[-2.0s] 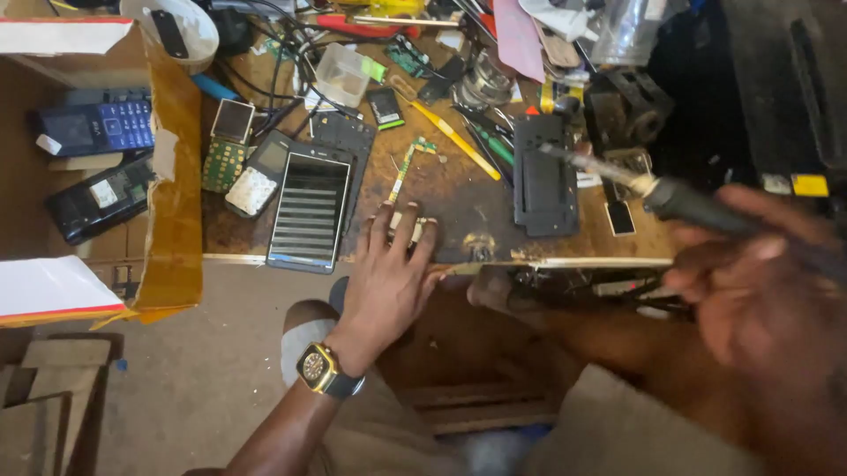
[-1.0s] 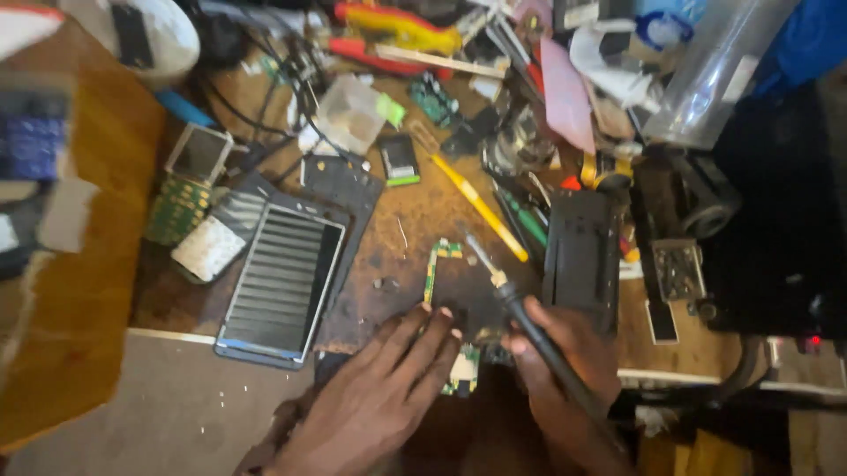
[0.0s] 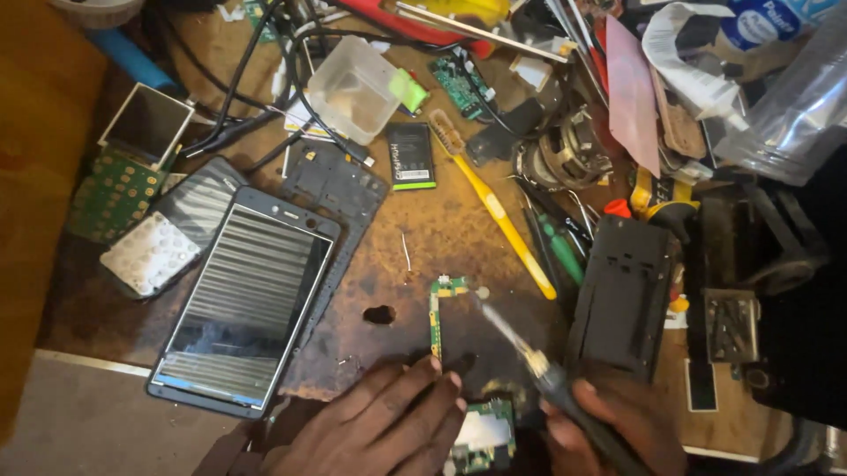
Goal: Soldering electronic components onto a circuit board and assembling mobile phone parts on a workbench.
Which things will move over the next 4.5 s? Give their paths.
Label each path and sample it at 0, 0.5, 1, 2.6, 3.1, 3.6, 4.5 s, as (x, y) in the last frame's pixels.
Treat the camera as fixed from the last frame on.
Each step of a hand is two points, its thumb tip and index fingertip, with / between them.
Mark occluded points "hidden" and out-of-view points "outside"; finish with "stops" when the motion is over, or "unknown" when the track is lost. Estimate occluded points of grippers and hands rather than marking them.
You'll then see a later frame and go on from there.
soldering iron with black handle: (551, 379) (550, 395) (565, 407) (556, 398) (559, 398) (564, 402) (569, 402)
left hand: (440, 444)/(461, 407) (451, 433)/(458, 415) (457, 443)/(454, 416) (453, 445)/(457, 411) (452, 445)/(460, 410) (454, 440)/(456, 405) (456, 437)/(459, 409)
right hand: (559, 421)/(582, 386) (585, 399)/(545, 403) (598, 417)/(583, 413) (586, 470)/(591, 449) (595, 445)/(599, 417) (612, 454)/(605, 415) (608, 451)/(608, 427)

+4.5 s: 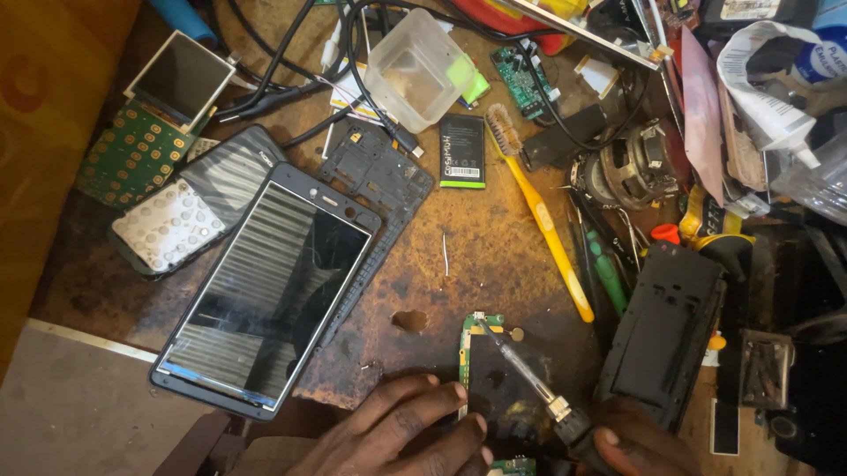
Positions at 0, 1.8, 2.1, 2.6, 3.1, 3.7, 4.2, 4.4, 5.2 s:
soldering iron with black handle: (569, 422) (577, 426) (577, 424) (575, 424) (581, 423) (594, 421) (587, 414) (586, 415) (594, 419)
right hand: (605, 475)/(607, 452) outside (602, 407)/(605, 382) (611, 445)/(606, 418) unknown

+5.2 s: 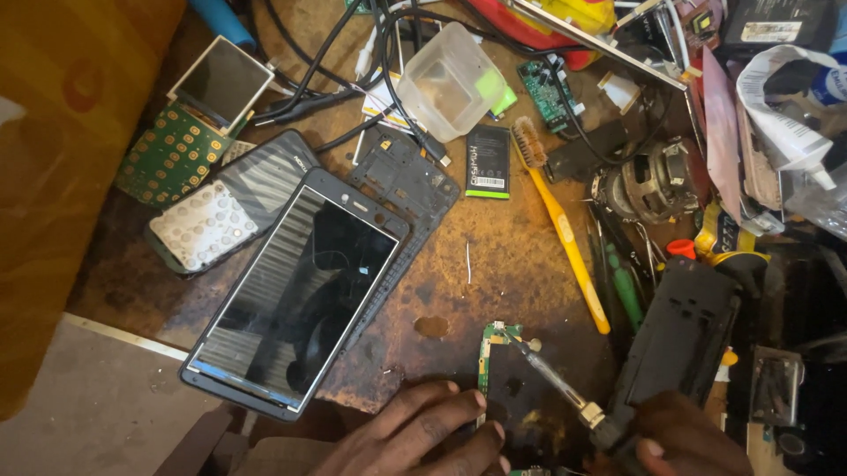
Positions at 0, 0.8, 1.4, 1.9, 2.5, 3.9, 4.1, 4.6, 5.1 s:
right hand: (624, 458)/(641, 430) (660, 463)/(644, 420) (637, 463)/(643, 432) (660, 465)/(651, 438) (652, 451)/(642, 437) (652, 452)/(641, 438) (655, 445)/(641, 436) (651, 449)/(641, 439) (657, 452)/(644, 439)

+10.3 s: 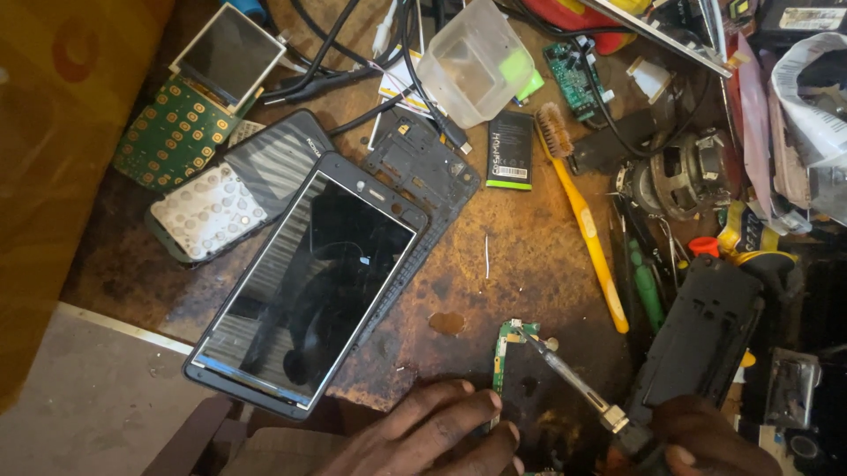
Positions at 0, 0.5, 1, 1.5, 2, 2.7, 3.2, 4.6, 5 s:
right hand: (674, 465)/(663, 447) (673, 459)/(657, 446) (669, 453)/(651, 455) (672, 451)/(654, 448) (674, 455)/(647, 448) (675, 452)/(653, 452) (680, 454)/(654, 433) (671, 447)/(647, 444) (680, 456)/(650, 448)

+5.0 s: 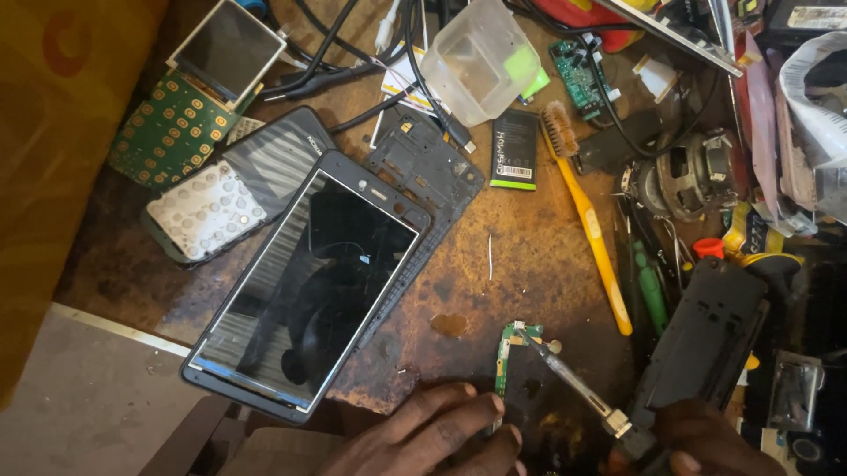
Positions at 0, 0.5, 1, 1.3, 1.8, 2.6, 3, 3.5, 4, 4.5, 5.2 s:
right hand: (682, 457)/(651, 448) (687, 450)/(658, 433) (683, 468)/(663, 447) (675, 451)/(654, 449) (675, 451)/(656, 451) (677, 460)/(659, 458) (678, 450)/(657, 452) (684, 455)/(652, 443) (681, 454)/(648, 443) (681, 454)/(656, 450) (692, 458)/(662, 434)

